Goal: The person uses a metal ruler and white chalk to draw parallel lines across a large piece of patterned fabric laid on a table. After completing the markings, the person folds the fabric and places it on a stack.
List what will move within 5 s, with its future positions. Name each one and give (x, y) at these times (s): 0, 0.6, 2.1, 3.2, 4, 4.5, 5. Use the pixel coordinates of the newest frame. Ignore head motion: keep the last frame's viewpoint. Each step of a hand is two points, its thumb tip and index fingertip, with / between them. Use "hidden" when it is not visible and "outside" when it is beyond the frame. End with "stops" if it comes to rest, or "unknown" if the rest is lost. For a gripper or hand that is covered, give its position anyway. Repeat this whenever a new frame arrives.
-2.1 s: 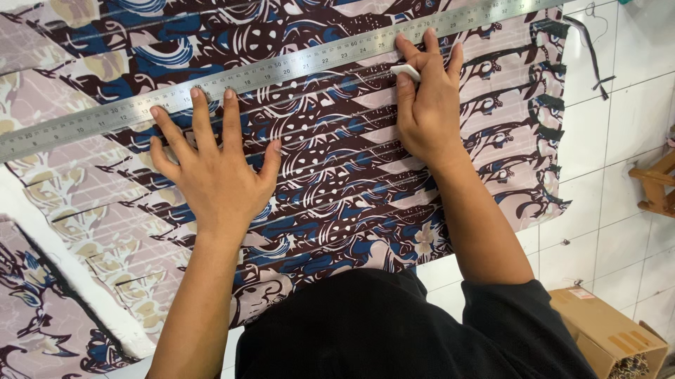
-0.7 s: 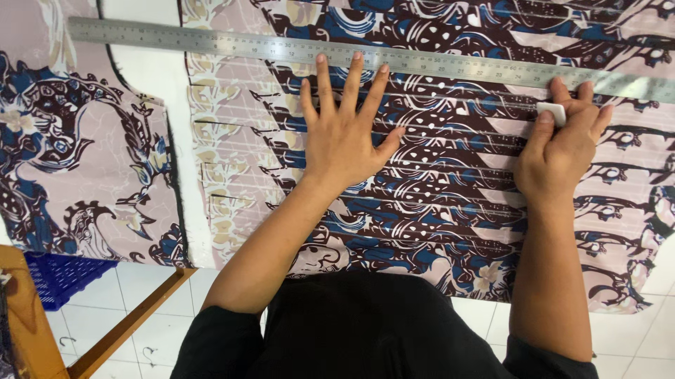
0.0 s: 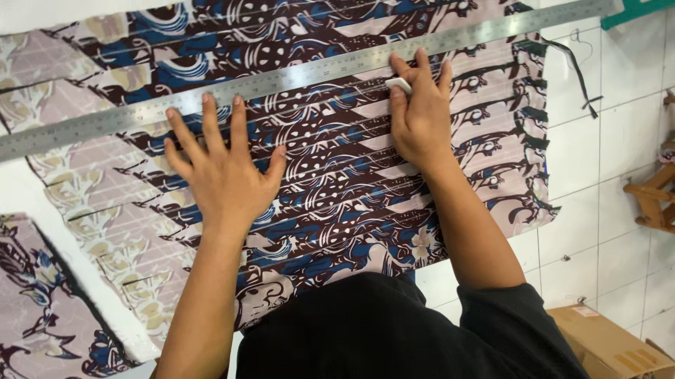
long metal ruler: (290, 78) (303, 73) (281, 75) (226, 83) (228, 86) (229, 83) (281, 72)
white tailor's chalk: (399, 84) (403, 83) (396, 82) (199, 75) (73, 47) (206, 71) (438, 25)
left hand: (280, 145)/(237, 101) (284, 140)/(242, 105) (328, 132)/(293, 82) (319, 151)/(280, 100) (305, 148)/(263, 95) (322, 143)/(281, 93) (322, 137)/(275, 84)
right hand: (395, 85)/(400, 71) (400, 85)/(408, 59) (393, 82)/(403, 54) (207, 77)/(196, 61) (75, 53)/(68, 33) (209, 74)/(198, 60) (441, 30)/(443, 20)

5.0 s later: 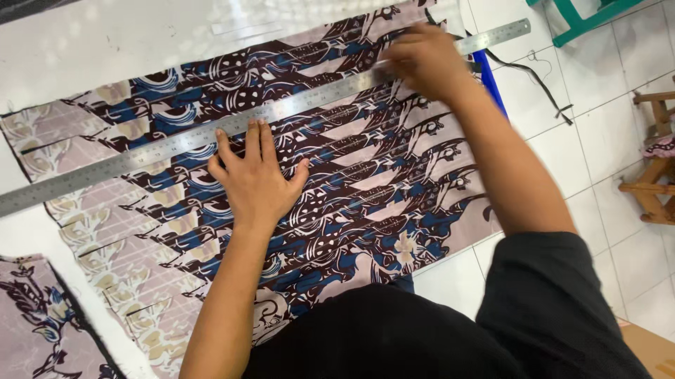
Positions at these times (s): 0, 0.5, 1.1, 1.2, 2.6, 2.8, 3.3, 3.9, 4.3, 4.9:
long metal ruler: (264, 114) (270, 111) (258, 113) (259, 112) (222, 119) (221, 117) stops
white tailor's chalk: (384, 63) (465, 23) (353, 96) (354, 97) (342, 95) stops
left hand: (304, 160)/(260, 124) (303, 158)/(261, 123) (226, 172)/(173, 147) (226, 172)/(171, 148) (203, 172)/(143, 153) stops
right hand: (386, 66)/(386, 59) (468, 23)/(466, 6) (355, 99)/(351, 80) (356, 99)/(351, 79) (342, 97)/(337, 85) stops

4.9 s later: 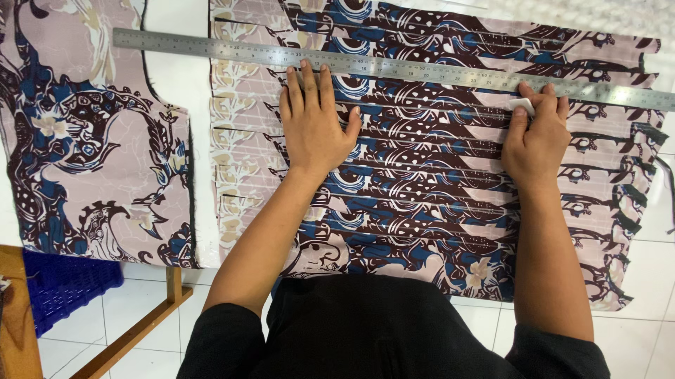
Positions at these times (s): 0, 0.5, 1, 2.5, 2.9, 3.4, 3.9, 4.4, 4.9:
long metal ruler: (406, 69) (408, 69) (410, 69) (419, 70) (417, 70) (416, 69) (409, 68) (390, 66) (385, 69)
white tailor's chalk: (522, 105) (524, 105) (524, 105) (526, 107) (528, 107) (529, 106) (491, 62) (443, 59) (245, 29)
left hand: (354, 109)/(320, 67) (355, 107)/(321, 65) (355, 107)/(321, 65) (382, 112)/(361, 64) (384, 113)/(372, 64) (388, 114)/(378, 66) (387, 114)/(377, 68) (385, 116)/(372, 68) (375, 122)/(358, 85)
right hand: (522, 107)/(525, 95) (523, 107)/(526, 90) (522, 108)/(526, 89) (525, 109)/(531, 88) (525, 110)/(533, 90) (529, 110)/(536, 90) (496, 61)/(500, 55) (447, 58)/(451, 52) (249, 35)/(246, 28)

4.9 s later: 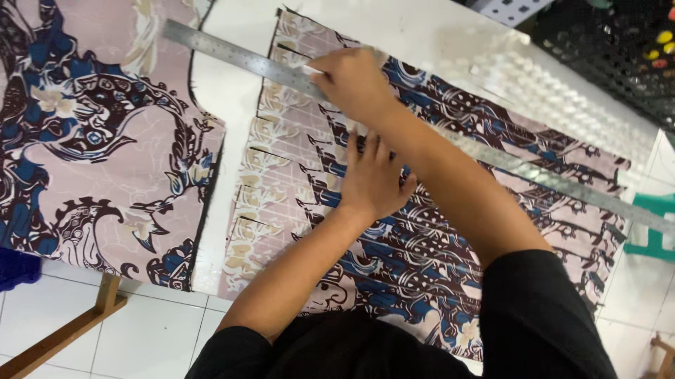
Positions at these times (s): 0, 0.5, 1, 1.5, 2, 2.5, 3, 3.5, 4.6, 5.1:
long metal ruler: (432, 135) (442, 135) (458, 136) (491, 150) (490, 152) (518, 155) (515, 153) (518, 134) (525, 60) (525, 60)
white tailor's chalk: (311, 71) (410, 64) (464, 127) (597, 185) outside (587, 198) (585, 195) (592, 181) (602, 99) hidden
left hand: (415, 178)/(403, 142) (421, 175)/(418, 132) (430, 176)/(428, 135) (433, 176)/(437, 135) (433, 176)/(435, 138) (434, 169)/(435, 138) (434, 168)/(435, 134) (437, 149)/(432, 106) (467, 78)/(455, 72) (353, 300)/(361, 253)
right hand: (315, 77)/(312, 70) (403, 70)/(409, 58) (453, 126)/(455, 117) (581, 181)/(581, 177) (669, 214)/outside (562, 194)/(565, 188) (559, 193)/(564, 187) (573, 174)/(581, 163) (536, 196)/(550, 178) (508, 312)/(542, 285)

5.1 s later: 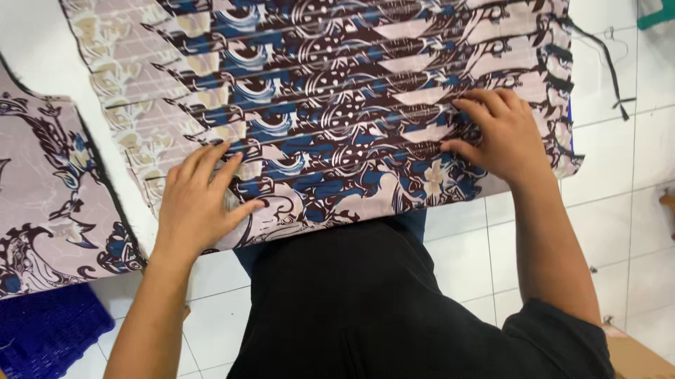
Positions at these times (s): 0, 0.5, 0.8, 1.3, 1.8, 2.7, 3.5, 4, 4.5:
layered pink and blue patterned fabric: (332, 105) (339, 124) (348, 148) (334, 141) (344, 156) (350, 111) (336, 88) (346, 82) (348, 51)
left hand: (261, 204)/(237, 155) (247, 266)/(230, 255) (219, 214)/(200, 198) (230, 192)/(210, 182) (203, 312)/(185, 283) (237, 172)/(220, 103) (210, 104)/(192, 48) (173, 62)/(136, 39) (187, 51)/(165, 30)
right hand: (442, 149)/(457, 102) (528, 184)/(533, 166) (537, 138)/(548, 120) (490, 133)/(503, 102) (590, 167)/(575, 133) (545, 136)/(552, 114) (485, 41)/outside outside (525, 4)/outside

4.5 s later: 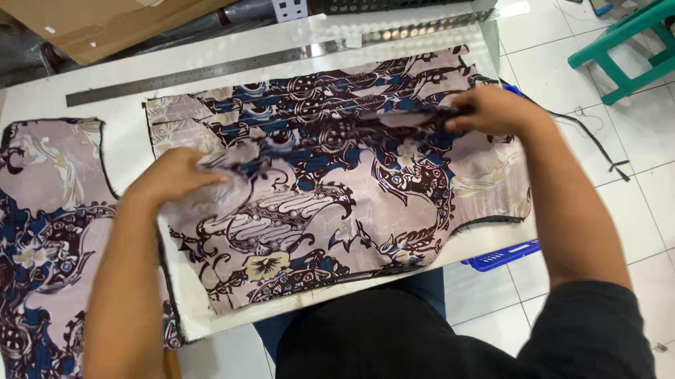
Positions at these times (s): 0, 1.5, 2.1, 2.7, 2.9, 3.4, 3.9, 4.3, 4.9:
layered pink and blue patterned fabric: (337, 174) (326, 196) (342, 229) (354, 201) (344, 179) (323, 209) (322, 202) (304, 191) (308, 135)
left hand: (222, 184)/(210, 174) (224, 205)/(224, 154) (252, 211)/(259, 192) (212, 168)/(193, 166) (248, 153)/(241, 144) (203, 209)/(197, 203) (169, 170)/(152, 147) (206, 171)/(191, 143) (110, 145)/(110, 124)
right hand: (450, 131)/(453, 120) (454, 114)/(449, 113) (502, 190)/(498, 189) (506, 121)/(506, 113) (435, 126)/(436, 111) (447, 152)/(447, 137) (467, 107)/(474, 103) (406, 131)/(409, 107) (506, 109)/(508, 102)

